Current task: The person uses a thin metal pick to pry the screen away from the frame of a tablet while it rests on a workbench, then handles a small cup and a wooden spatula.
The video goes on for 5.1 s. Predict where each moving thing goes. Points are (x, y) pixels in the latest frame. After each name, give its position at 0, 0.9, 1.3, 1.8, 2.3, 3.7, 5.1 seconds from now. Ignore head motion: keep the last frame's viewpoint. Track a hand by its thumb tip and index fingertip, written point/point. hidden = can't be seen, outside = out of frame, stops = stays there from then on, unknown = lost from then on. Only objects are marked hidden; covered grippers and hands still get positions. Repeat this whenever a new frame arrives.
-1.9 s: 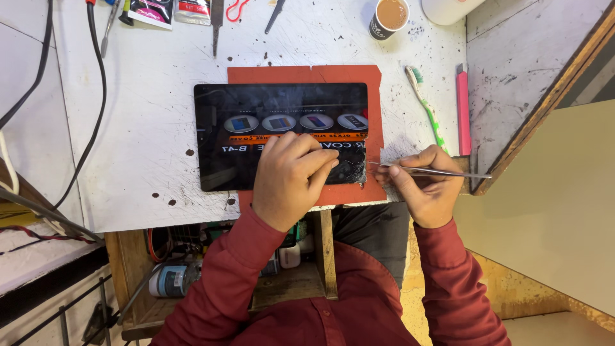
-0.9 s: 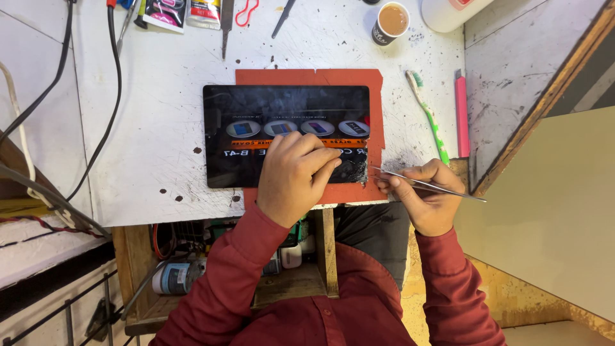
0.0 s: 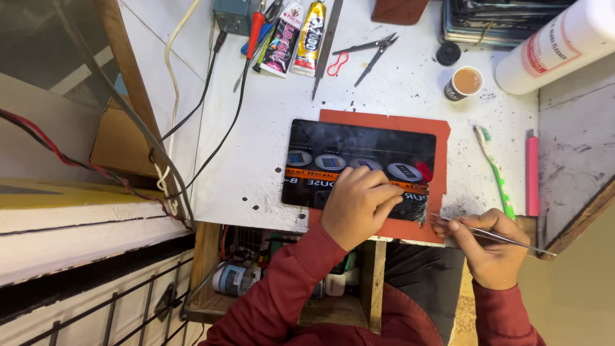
metal tweezers: (494, 235) (491, 237) (491, 237) (479, 236) (493, 239) (493, 234) (493, 232)

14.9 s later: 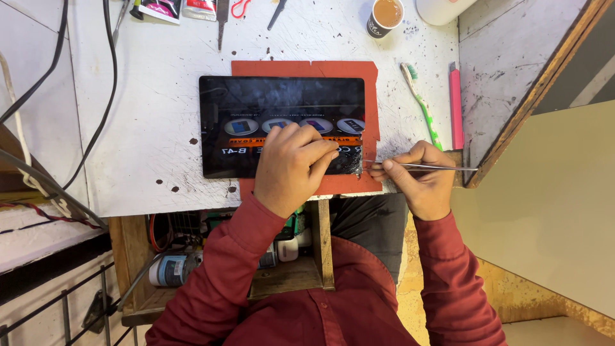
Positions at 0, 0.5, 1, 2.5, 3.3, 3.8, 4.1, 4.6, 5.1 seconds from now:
metal tweezers: (422, 166) (417, 165) (418, 166) (417, 165) (418, 164) (435, 170) (363, 175) (292, 152) (289, 154)
left hand: (335, 153)/(332, 152) (336, 152)/(332, 151) (335, 153)/(332, 152) (336, 152)/(332, 151) (336, 151)/(332, 151) (310, 137)/(325, 130) (359, 173)/(357, 142) (291, 135)/(310, 143) (286, 135)/(306, 144)
right hand: (388, 163)/(397, 169) (386, 162)/(396, 169) (386, 163)/(394, 169) (386, 162)/(394, 169) (386, 161)/(395, 168) (409, 165)/(418, 168) (371, 177)/(377, 168) (399, 133)/(408, 122) (373, 37)/outside

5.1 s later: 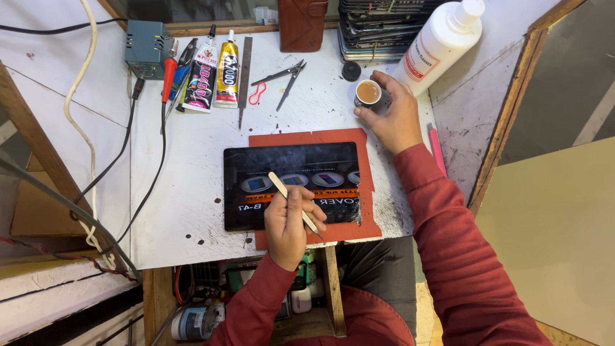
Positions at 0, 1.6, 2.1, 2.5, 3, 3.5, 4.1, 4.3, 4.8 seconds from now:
small paper cup of tea: (368, 94) hidden hidden hidden hidden hidden (384, 168) (378, 127) (361, 101)
right hand: (358, 112)/(376, 75) outside unknown

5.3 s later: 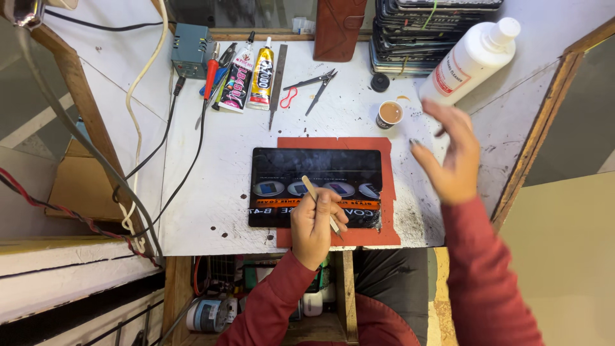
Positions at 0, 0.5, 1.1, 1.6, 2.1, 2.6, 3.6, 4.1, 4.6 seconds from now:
metal tweezers: (323, 208) (376, 229) (420, 247) (416, 254) (418, 258) (434, 266) (463, 281) (456, 278) (451, 280)
pale green cloth: hidden hidden hidden hidden hidden (53, 57) (411, 115) (401, 109) (405, 107)
left hand: (324, 194)/(337, 201) (389, 252)/(398, 241) (130, 96)/(111, 68) (96, 47)/(96, 28) (86, 46)/(81, 27) (97, 100)/(79, 79) (419, 81)/(418, 77) (405, 75)/(408, 72) (409, 92)/(409, 76)
right hand: (409, 149)/(423, 110) (370, 265)/(376, 247) (398, 244)/(404, 241) (392, 250)/(398, 246) (394, 257)/(400, 251) (408, 264)/(414, 255) (434, 276)/(440, 270) (430, 274)/(436, 269) (427, 275)/(432, 270)

